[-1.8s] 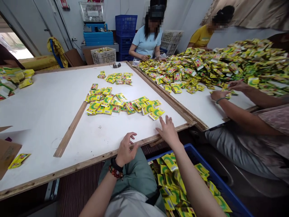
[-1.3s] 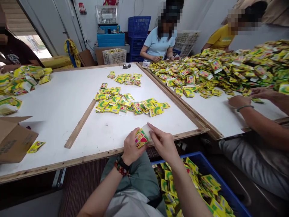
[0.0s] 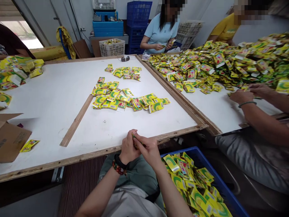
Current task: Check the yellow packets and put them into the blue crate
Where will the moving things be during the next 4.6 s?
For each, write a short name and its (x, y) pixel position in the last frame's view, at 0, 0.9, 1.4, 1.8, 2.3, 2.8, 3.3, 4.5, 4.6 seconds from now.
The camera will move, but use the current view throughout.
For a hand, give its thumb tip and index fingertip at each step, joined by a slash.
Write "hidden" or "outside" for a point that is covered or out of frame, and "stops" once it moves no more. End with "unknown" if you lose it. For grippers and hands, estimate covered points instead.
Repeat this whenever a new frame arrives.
yellow packet: hidden hidden (145, 119) (137, 138) (138, 139) (137, 139) hidden hidden hidden
yellow packet: (156, 107) (156, 107) (156, 107) (156, 107) (156, 107) (156, 107) (156, 107) (139, 137) (137, 137)
left hand: (141, 144)/(136, 132) (143, 144)/(141, 133) (141, 138)/(130, 125) (143, 142)/(134, 128) (144, 142)/(135, 130) (141, 138)/(135, 134) (142, 138)/(140, 129) (143, 141)/(138, 130) (143, 141)/(137, 131)
right hand: (135, 140)/(130, 132) (163, 141)/(165, 132) (151, 117)/(147, 112) (141, 138)/(136, 128) (135, 141)/(132, 132) (133, 138)/(130, 129) (163, 136)/(166, 130) (137, 134)/(134, 127) (138, 133)/(134, 127)

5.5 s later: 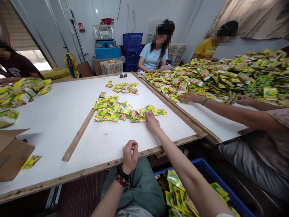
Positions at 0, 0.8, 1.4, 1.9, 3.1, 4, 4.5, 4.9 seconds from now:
yellow packet: (145, 114) (137, 150) (137, 148) (137, 150) hidden hidden hidden hidden
yellow packet: hidden (133, 115) (133, 115) (133, 115) (132, 113) (137, 146) (141, 152) (138, 152)
left hand: (137, 145)/(138, 145) (143, 154)/(134, 142) (145, 152)/(138, 142) (141, 152)/(137, 147) (133, 143)/(131, 139) (145, 151)/(131, 139) (145, 155)/(137, 142) (146, 155)/(137, 144)
right hand: (150, 122)/(147, 113) (140, 142)/(137, 144) (137, 143)/(135, 138) (135, 150)/(131, 143) (129, 120)/(131, 110) (139, 145)/(136, 135) (137, 154)/(134, 144) (138, 147)/(133, 142)

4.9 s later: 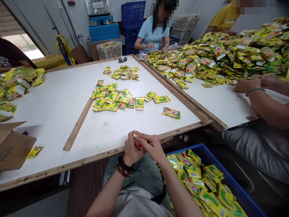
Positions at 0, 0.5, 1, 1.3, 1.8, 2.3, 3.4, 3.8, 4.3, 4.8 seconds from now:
yellow packet: (172, 113) (172, 113) (159, 113) (133, 132) (139, 141) (140, 141) hidden hidden hidden hidden
left hand: (145, 144)/(136, 134) (149, 150)/(144, 138) (140, 136)/(138, 129) (141, 134)/(127, 123) (142, 145)/(132, 133) (144, 145)/(135, 133) (146, 143)/(142, 136) (150, 145)/(146, 138) (151, 145)/(148, 139) (153, 147)/(151, 142)
right hand: (137, 138)/(132, 132) (164, 147)/(164, 141) (157, 119)/(159, 107) (138, 152)/(135, 139) (137, 138)/(134, 129) (137, 136)/(134, 130) (170, 159)/(176, 151) outside (186, 163)/(195, 157) outside

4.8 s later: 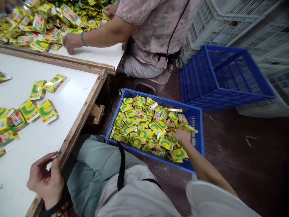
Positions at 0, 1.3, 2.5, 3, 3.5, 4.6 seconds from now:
yellow packet: (47, 112) (47, 112) (47, 112) (47, 112) hidden (34, 185)
left hand: (60, 156)/(54, 154) (61, 156)/(57, 153) (55, 162)/(59, 158) outside outside (42, 183)/outside
right hand: (170, 130)/(173, 129) (135, 137)/(134, 129) unknown

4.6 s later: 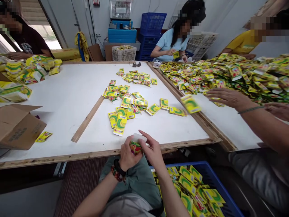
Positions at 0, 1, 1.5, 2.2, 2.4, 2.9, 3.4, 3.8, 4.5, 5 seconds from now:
yellow packet: (136, 145) (140, 148) (139, 149) (138, 150) (138, 150) (141, 150) (138, 148) (138, 151) stops
left hand: (139, 150)/(132, 137) (144, 153)/(139, 139) (142, 154)/(138, 143) (142, 157)/(138, 142) (143, 158)/(138, 142) (145, 157)/(137, 143) (142, 153)/(137, 140) (143, 156)/(140, 141) (145, 159)/(139, 142) (145, 161)/(142, 144)
right hand: (139, 140)/(138, 131) (139, 143)/(136, 136) (136, 151)/(136, 136) (136, 151)/(136, 135) (136, 152)/(134, 134) (139, 149)/(137, 138) (137, 152)/(137, 134) (140, 148)/(137, 135) (138, 159)/(139, 137) (139, 157)/(135, 142)

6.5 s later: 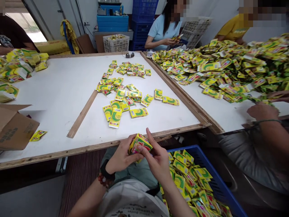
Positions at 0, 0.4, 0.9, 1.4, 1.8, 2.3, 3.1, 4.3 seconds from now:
yellow packet: (115, 118) (115, 118) (116, 116) (121, 131) (126, 134) (135, 135) (137, 136) hidden
yellow packet: (107, 113) (107, 113) (107, 113) (107, 113) (107, 113) (107, 113) (107, 113) (120, 127)
left hand: (144, 154)/(141, 137) (145, 154)/(143, 138) (112, 122)/(118, 119) (130, 149)/(118, 121) (132, 139)/(126, 124) (138, 142)/(133, 132) (140, 141)/(137, 130) (117, 120)/(115, 115)
right hand: (139, 146)/(144, 128) (146, 149)/(143, 139) (142, 139)/(139, 128) (130, 138)/(128, 122) (132, 143)/(130, 127) (139, 133)/(131, 128) (135, 135)/(132, 128) (118, 129)/(120, 117)

